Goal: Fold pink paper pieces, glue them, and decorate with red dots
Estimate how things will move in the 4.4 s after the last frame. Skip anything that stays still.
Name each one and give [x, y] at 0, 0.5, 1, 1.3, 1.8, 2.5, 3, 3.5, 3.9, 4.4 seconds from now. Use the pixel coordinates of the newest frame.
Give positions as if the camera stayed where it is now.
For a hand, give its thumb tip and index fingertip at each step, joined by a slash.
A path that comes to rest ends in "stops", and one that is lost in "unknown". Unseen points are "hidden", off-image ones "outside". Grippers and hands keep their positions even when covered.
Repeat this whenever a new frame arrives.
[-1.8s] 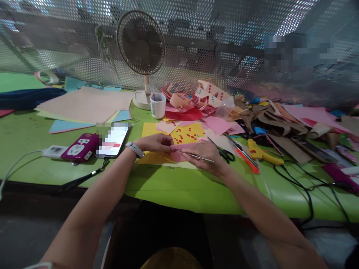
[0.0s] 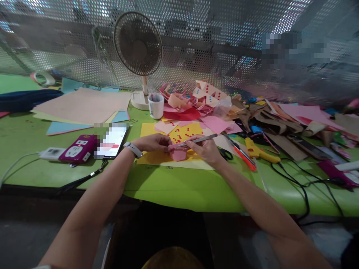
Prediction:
metal tweezers: [201, 139] [201, 139] [201, 139] [203, 140] [202, 139] [200, 138] [200, 138] [200, 139] [203, 137] [192, 145]

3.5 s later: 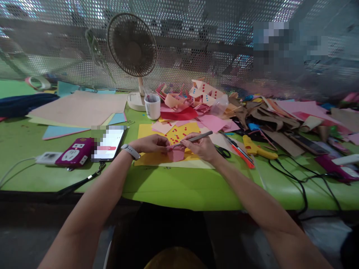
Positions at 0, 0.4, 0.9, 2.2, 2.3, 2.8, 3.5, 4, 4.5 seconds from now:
pink folded paper piece: [177, 153] [177, 152] [176, 152] [177, 120] [163, 110] [156, 108] [159, 109] [162, 110] [163, 111]
metal tweezers: [196, 138] [199, 136] [189, 144] [213, 128] [215, 129] [188, 145] [187, 150] stops
left hand: [172, 152]/[169, 153] [172, 152]/[168, 153] [173, 151]/[168, 153] [159, 118]/[157, 117] [149, 111]/[146, 111] [140, 111]/[138, 110] [144, 116]/[143, 115] [147, 118]/[147, 116] [147, 118]/[147, 116]
right hand: [181, 144]/[182, 142] [185, 138]/[184, 136] [178, 145]/[177, 140] [205, 122]/[204, 112] [205, 123]/[202, 113] [188, 147]/[178, 146] [242, 142]/[236, 141] [234, 149]/[232, 149] [199, 154]/[204, 155]

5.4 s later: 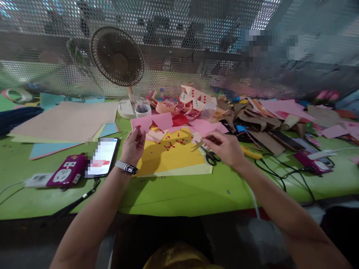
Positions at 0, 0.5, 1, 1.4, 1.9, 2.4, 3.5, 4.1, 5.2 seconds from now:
pink folded paper piece: [151, 122] [153, 122] [155, 124] [152, 123] [154, 124] [155, 124] [157, 127] [172, 138] [170, 136]
metal tweezers: [199, 145] [189, 149] [198, 148] [191, 142] [188, 145] [188, 145] [189, 146] [197, 146] [201, 149]
left hand: [137, 128]/[137, 128] [139, 129]/[138, 129] [141, 130]/[139, 131] [139, 131]/[139, 131] [140, 131]/[139, 132] [141, 131]/[141, 132] [147, 133]/[144, 134] [165, 141]/[162, 142] [158, 137]/[154, 137]
right hand: [204, 141]/[202, 140] [190, 146]/[190, 147] [190, 149]/[190, 153] [180, 142]/[178, 142] [177, 146]/[176, 145] [178, 146]/[176, 145] [178, 146]/[177, 146] [185, 145]/[181, 142] [189, 146]/[184, 148]

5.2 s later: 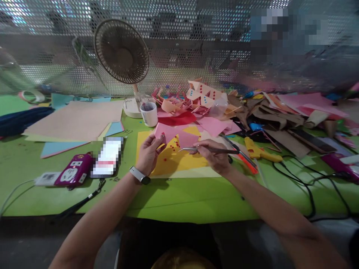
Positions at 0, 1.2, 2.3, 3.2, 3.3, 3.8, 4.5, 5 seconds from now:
pink folded paper piece: [177, 136] [175, 133] [170, 136] [167, 135] [167, 135] [167, 135] [168, 136] [183, 143]
metal tweezers: [212, 150] [191, 162] stops
yellow hot glue gun: [258, 151] [255, 150] [196, 136] [192, 140] [192, 140] [193, 140] [193, 142] [213, 129]
left hand: [164, 136]/[160, 137] [164, 137]/[160, 137] [170, 141]/[168, 139] [172, 142]/[170, 139] [172, 142]/[170, 139] [172, 142]/[170, 141] [172, 142]/[170, 140] [176, 145]/[165, 138]
right hand: [198, 147]/[192, 148] [265, 156]/[260, 151] [190, 146]/[189, 142] unknown

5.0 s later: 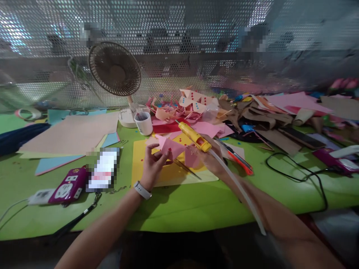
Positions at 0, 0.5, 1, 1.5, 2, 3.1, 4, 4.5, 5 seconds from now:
pink folded paper piece: [177, 149] [178, 150] [178, 149] [179, 149] [164, 143] [167, 145] [173, 152] stops
yellow hot glue gun: [195, 137] [228, 143] [249, 154] [251, 157] stops
left hand: [170, 153]/[159, 146] [167, 151]/[160, 138] [167, 149]/[159, 138] [167, 150]/[160, 139] [165, 150]/[155, 137] [168, 154]/[160, 138] [170, 155]/[167, 142] [170, 156]/[169, 144] [171, 156]/[167, 142]
right hand: [189, 146]/[192, 138] [230, 153]/[226, 141] [258, 158]/[247, 149] [228, 147]/[224, 144] [169, 148]/[169, 145] [171, 149]/[172, 150] [175, 147]/[175, 148] [176, 147]/[175, 149] [176, 148]/[173, 151]

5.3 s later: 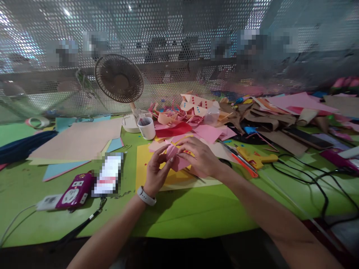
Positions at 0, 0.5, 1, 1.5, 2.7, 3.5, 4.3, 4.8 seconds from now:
pink folded paper piece: [177, 158] [176, 159] [176, 159] [176, 159] [176, 158] [177, 163] [176, 166] [177, 155]
left hand: [175, 160]/[169, 146] [174, 158]/[168, 149] [174, 159]/[167, 145] [174, 159]/[166, 146] [172, 157]/[164, 146] [174, 161]/[175, 157] [173, 163]/[175, 162] [146, 142]/[155, 146]
right hand: [179, 152]/[176, 155] [179, 154]/[175, 157] [178, 154]/[175, 156] [177, 155]/[175, 156] [177, 154]/[176, 155] [177, 159]/[173, 152] [180, 159]/[174, 155] [186, 150]/[179, 146]

